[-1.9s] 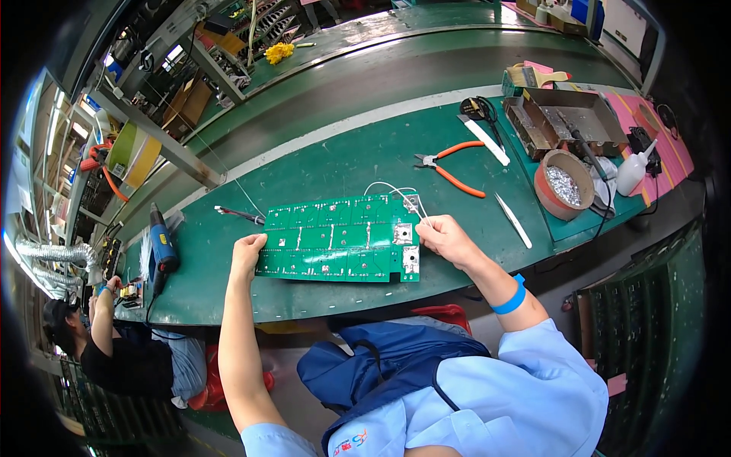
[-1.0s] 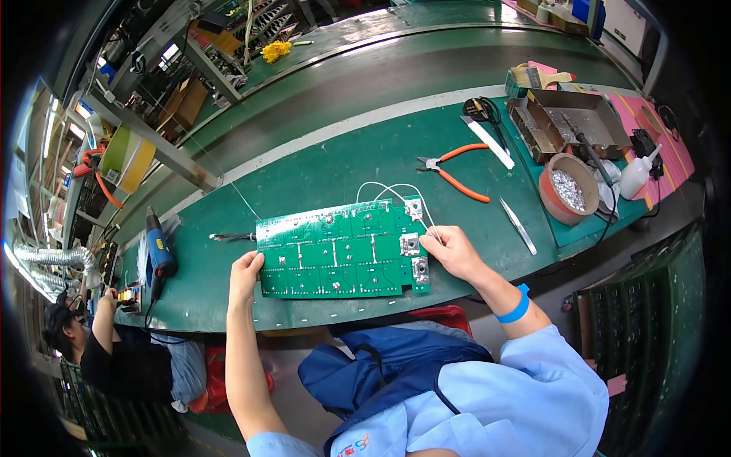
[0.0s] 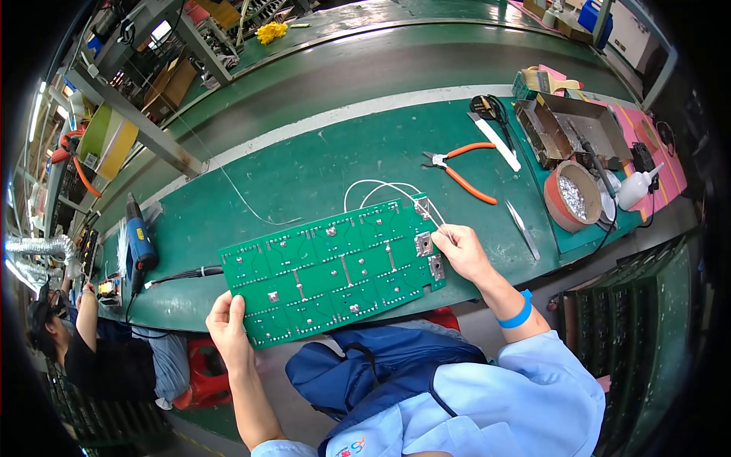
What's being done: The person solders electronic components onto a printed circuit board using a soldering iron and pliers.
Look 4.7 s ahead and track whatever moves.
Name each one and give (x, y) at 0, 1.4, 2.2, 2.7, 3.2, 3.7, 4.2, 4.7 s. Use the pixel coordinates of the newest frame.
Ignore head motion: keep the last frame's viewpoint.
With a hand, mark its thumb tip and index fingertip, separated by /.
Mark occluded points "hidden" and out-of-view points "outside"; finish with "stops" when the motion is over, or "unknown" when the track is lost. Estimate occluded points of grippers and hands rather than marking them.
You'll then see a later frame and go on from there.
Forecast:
green printed circuit board with attached leads: (332, 272) (365, 264) stops
soldering iron with dark handle: (594, 159) (597, 164) (544, 230) (511, 285) (485, 294) (479, 300) (486, 296) (500, 269)
thin silver solder wire: (236, 192) (237, 191) (258, 175) (266, 163) (274, 160) (279, 150) (252, 187) (264, 170)
left hand: (237, 298)/(241, 289) (284, 244)/(280, 235) (361, 235)/(359, 229) (417, 249)/(414, 243) (419, 245)/(413, 239) (426, 235)/(418, 230) (418, 320)/(422, 319) (411, 243)/(413, 237)
right hand: (432, 235)/(443, 249) (610, 161)/(598, 157) (543, 252)/(539, 228) (485, 280)/(492, 271) (467, 287)/(473, 281) (462, 288)/(470, 286) (465, 280)/(470, 277) (479, 258)/(483, 252)

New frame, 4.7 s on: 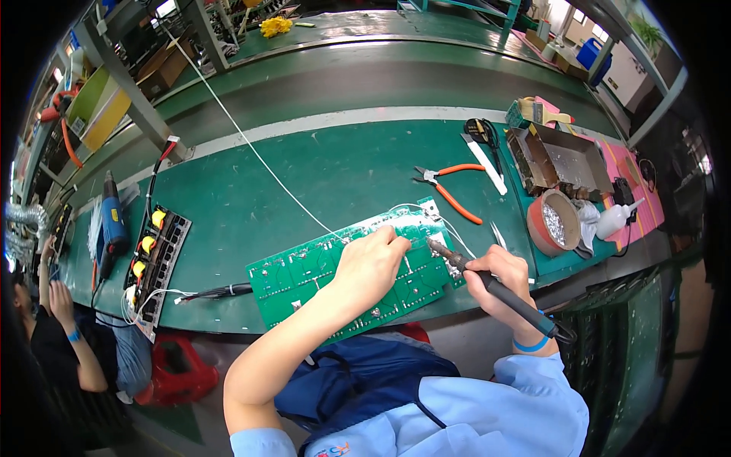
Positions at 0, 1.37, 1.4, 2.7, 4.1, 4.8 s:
soldering iron with dark handle: (493, 286) (480, 307) (482, 308) (486, 300) (499, 283) (504, 255)
thin silver solder wire: (263, 162) (265, 159) (264, 163) (241, 191) (239, 190) (241, 185)
left hand: (400, 254)/(402, 248) (410, 249)/(404, 246) (408, 248)/(400, 244) (390, 312)/(392, 306) (379, 298)/(383, 290) (383, 293)/(387, 286)
right hand: (467, 275)/(473, 269) (460, 297)/(466, 294) (462, 297)/(468, 293) (466, 286)/(470, 282) (474, 272)/(477, 268) (485, 250)/(485, 246)

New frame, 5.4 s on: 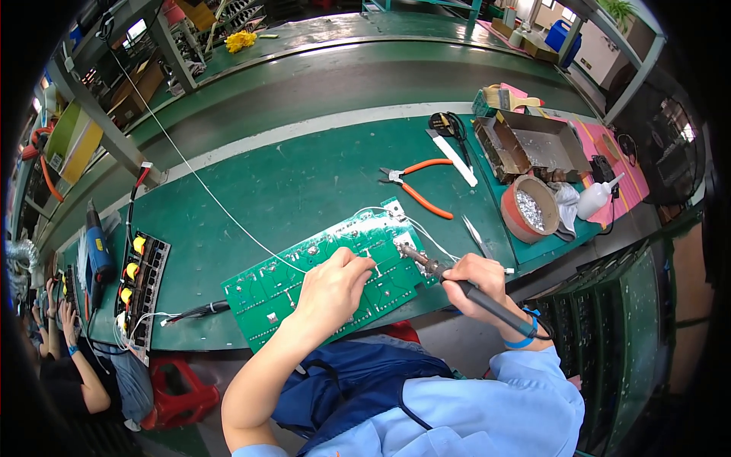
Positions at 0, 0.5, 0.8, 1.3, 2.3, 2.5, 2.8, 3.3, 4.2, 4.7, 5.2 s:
soldering iron with dark handle: (466, 289) (456, 300) (452, 304) (450, 308) (472, 279) (466, 292) (461, 296) (463, 290) (430, 325) (469, 293) (468, 295)
left hand: (366, 276)/(370, 267) (376, 267)/(380, 256) (376, 266)/(379, 256) (368, 266)/(370, 258) (357, 272)/(360, 265) (365, 270)/(367, 263) (374, 265)/(375, 259) (366, 265)/(367, 260) (355, 272)/(356, 266) stops
right hand: (445, 283)/(449, 276) (438, 294)/(443, 287) (431, 297)/(439, 289) (431, 297)/(438, 289) (452, 277)/(456, 268) (442, 289)/(450, 278) (437, 297)/(444, 284) (440, 288)/(447, 276) (417, 317)/(421, 310) (443, 286)/(449, 279) (446, 289)/(450, 281)

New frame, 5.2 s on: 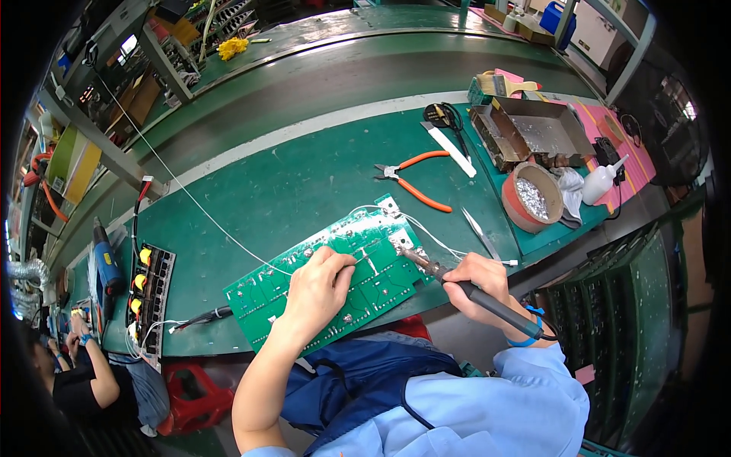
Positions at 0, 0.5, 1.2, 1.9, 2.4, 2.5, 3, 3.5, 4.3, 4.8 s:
soldering iron with dark handle: (468, 290) (461, 299) (437, 320) (478, 297) (465, 294) (466, 293) (463, 288) (465, 302) (553, 227) (567, 156)
thin silver solder wire: (202, 210) (203, 203) (199, 206) (208, 198) (212, 195) (213, 195) (203, 200) (198, 200) (194, 221) (231, 209)
left hand: (350, 271)/(351, 265) (352, 270)/(353, 266) (347, 271)/(349, 267) (363, 271)/(363, 265) (372, 268)/(371, 263) (371, 268)/(371, 262) (353, 263)/(353, 256) (347, 262)/(348, 256) (275, 203)/(280, 198) (368, 214)/(368, 205)
right hand: (445, 285)/(449, 277) (438, 298)/(443, 288) (419, 310)/(426, 304) (451, 291)/(455, 284) (442, 290)/(446, 282) (440, 291)/(445, 283) (438, 286)/(443, 277) (443, 298)/(447, 291) (563, 225)/(559, 221) (586, 162)/(575, 156)

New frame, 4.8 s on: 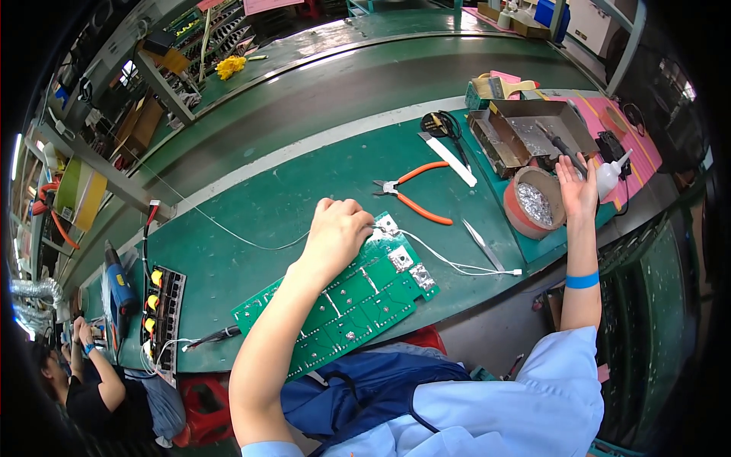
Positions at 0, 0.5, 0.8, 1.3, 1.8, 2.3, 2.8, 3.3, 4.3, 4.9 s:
soldering iron with dark handle: (570, 155) (559, 161) (560, 161) (558, 187) (451, 268) (425, 295) (423, 294) (437, 281) (456, 213) (453, 183)
thin silver solder wire: (234, 234) (223, 228) (221, 225) (213, 203) (216, 196) (227, 195) (224, 197) (217, 206) (217, 210) (224, 205)
left hand: (368, 231)/(368, 223) (307, 220)/(304, 215) (304, 237)/(299, 230) (334, 233)/(335, 227) (355, 245)/(356, 240) (364, 240)/(362, 236) (365, 229)/(357, 227) (351, 237)/(352, 233) (351, 235)/(353, 230) (362, 236)/(363, 232)
right hand: (589, 160)/(578, 154) (579, 162)/(565, 157) (583, 164)/(570, 158) (565, 179)/(553, 168) (430, 264)/(431, 255) (408, 280)/(410, 273) (407, 278)/(409, 271) (416, 264)/(418, 258) (431, 217)/(432, 216) (438, 196)/(432, 195)

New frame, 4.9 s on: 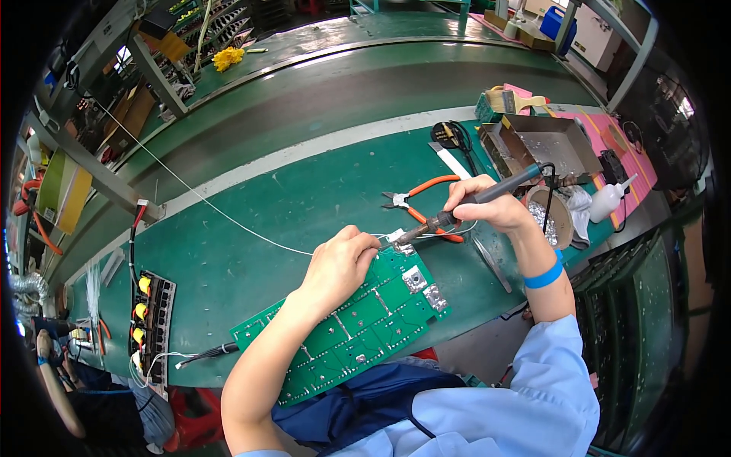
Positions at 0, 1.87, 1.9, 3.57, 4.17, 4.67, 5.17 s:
soldering iron with dark handle: (471, 202) (450, 309) (450, 309) (473, 291) (487, 284) (476, 255) (478, 272)
thin silver solder wire: (220, 213) (209, 215) (209, 215) hidden (199, 221) stops
right hand: (455, 214)/(448, 212) (428, 304)/(434, 289) (428, 304)/(435, 289) (448, 284)/(451, 274) (461, 278)/(463, 268) (459, 252)/(455, 248) (459, 268)/(458, 261)

